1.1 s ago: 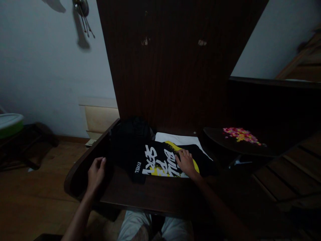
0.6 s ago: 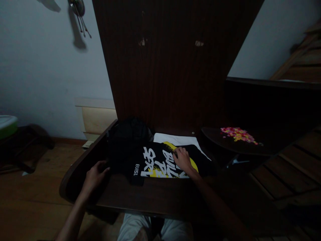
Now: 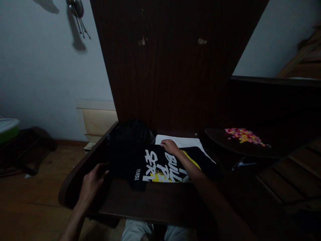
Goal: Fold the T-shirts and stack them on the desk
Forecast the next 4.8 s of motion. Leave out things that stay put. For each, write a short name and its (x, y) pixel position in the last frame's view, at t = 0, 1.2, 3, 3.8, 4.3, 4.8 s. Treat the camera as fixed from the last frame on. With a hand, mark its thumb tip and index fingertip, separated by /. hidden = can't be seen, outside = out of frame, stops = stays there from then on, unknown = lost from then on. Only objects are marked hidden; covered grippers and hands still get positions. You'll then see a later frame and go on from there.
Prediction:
black T-shirt with yellow and white print: (161, 164) (164, 164) (165, 159) (181, 159) (181, 161) (182, 159)
left hand: (108, 171)/(107, 165) (109, 173)/(107, 167) (114, 164)/(114, 159) (174, 153)/(174, 152) (210, 179)/(208, 168) (196, 186)/(192, 193)
right hand: (161, 145)/(160, 147) (117, 147)/(119, 145) (121, 136)/(118, 133) (177, 121)/(177, 124) (201, 150)/(199, 142) (200, 151)/(194, 143)

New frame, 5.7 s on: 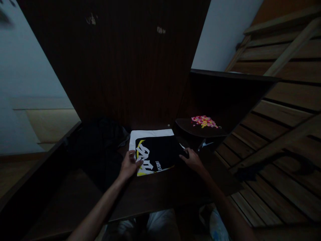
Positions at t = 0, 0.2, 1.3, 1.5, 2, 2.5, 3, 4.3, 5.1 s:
black T-shirt with yellow and white print: (157, 154) (158, 154) (163, 146) (161, 146) (158, 136) (157, 142) (156, 142) stops
left hand: (142, 160)/(136, 152) (143, 156)/(138, 149) (153, 142)/(148, 128) (149, 140)/(147, 125) (141, 139)/(139, 128) (141, 154)/(139, 144) (139, 152)/(139, 152) (139, 162)/(142, 159) (146, 163)/(150, 161)
right hand: (181, 155)/(183, 151) (181, 154)/(184, 151) (170, 164)/(161, 161) (183, 153)/(175, 149) (175, 143)/(176, 142) (177, 146)/(179, 143) (176, 147)/(174, 148) (181, 152)/(172, 147) (178, 150)/(179, 149)

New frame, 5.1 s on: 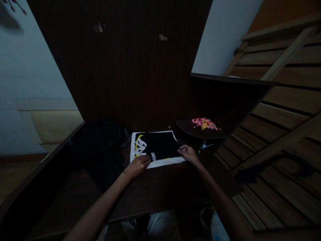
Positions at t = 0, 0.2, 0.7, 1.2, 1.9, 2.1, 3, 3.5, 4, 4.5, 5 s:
left hand: (147, 164)/(151, 162) (152, 161)/(156, 159) (156, 162)/(158, 161) (159, 161)/(162, 158) (159, 159)/(163, 156) (159, 159)/(164, 155) (155, 157)/(152, 145) (151, 147)/(146, 139) (150, 145)/(147, 137) (153, 163)/(152, 150) (151, 165)/(153, 154)
right hand: (178, 151)/(180, 150) (179, 150)/(181, 147) (178, 149)/(181, 146) (176, 145)/(178, 141) (174, 143)/(170, 135) (174, 144)/(171, 135) (161, 152)/(161, 144) (159, 144)/(161, 137) (154, 156)/(155, 145) (168, 147)/(169, 142) (157, 158)/(156, 148)

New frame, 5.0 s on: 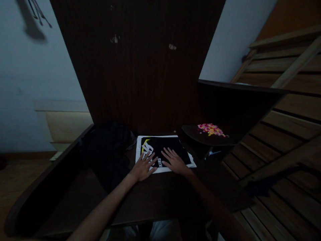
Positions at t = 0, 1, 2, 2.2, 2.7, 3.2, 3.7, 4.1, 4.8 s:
dark navy T-shirt with pale stripes: (107, 154) (109, 158) (153, 159) (153, 160) (148, 168) (147, 169) (141, 165) (143, 154) (146, 159)
left hand: (156, 169)/(158, 158) (113, 140)/(108, 135) (147, 152)/(149, 149) (141, 156)/(142, 145) (151, 161)/(153, 158) (130, 152)/(133, 151) (115, 134)/(110, 139) (112, 140)/(117, 138) (142, 139)/(140, 122)
right hand: (162, 163)/(161, 153) (161, 160)/(160, 154) (176, 143)/(175, 142) (178, 143)/(176, 140) (157, 147)/(148, 143) (156, 166)/(151, 163) (142, 150)/(140, 147) (165, 124)/(163, 126) (147, 136)/(145, 122)

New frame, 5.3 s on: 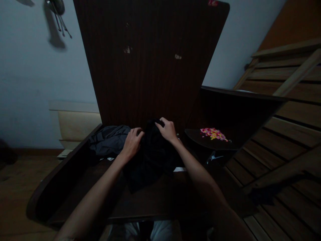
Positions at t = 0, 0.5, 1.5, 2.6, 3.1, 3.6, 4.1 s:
dark navy T-shirt with pale stripes: (151, 155) (159, 152) (145, 165) (143, 160) (143, 162) stops
left hand: (139, 141)/(146, 137) (155, 153)/(150, 159) (140, 173)/(139, 153) (103, 150)/(112, 138) (113, 136)/(110, 138) unknown
right hand: (156, 123)/(158, 126) (166, 119)/(166, 121) (163, 159)/(162, 149) (182, 141)/(183, 142) (177, 142)/(176, 142) (178, 144)/(181, 146) (175, 149)/(180, 149)

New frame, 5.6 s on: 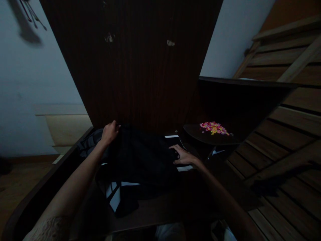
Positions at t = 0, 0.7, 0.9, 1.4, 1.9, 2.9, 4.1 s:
dark navy T-shirt with pale stripes: (139, 164) (143, 167) (145, 167) (145, 167) (145, 167) (143, 165) (145, 169)
left hand: (120, 128)/(118, 126) (158, 149)/(155, 151) (156, 146)/(156, 147) (153, 146)/(153, 142) (130, 136)/(130, 132) (119, 136)/(116, 139) (107, 174)/(105, 176)
right hand: (175, 163)/(168, 149) (171, 156)/(171, 151) (174, 160)/(172, 150) (177, 159)/(174, 155) (168, 149)/(169, 148) (170, 136)/(169, 138) (180, 171)/(187, 174)

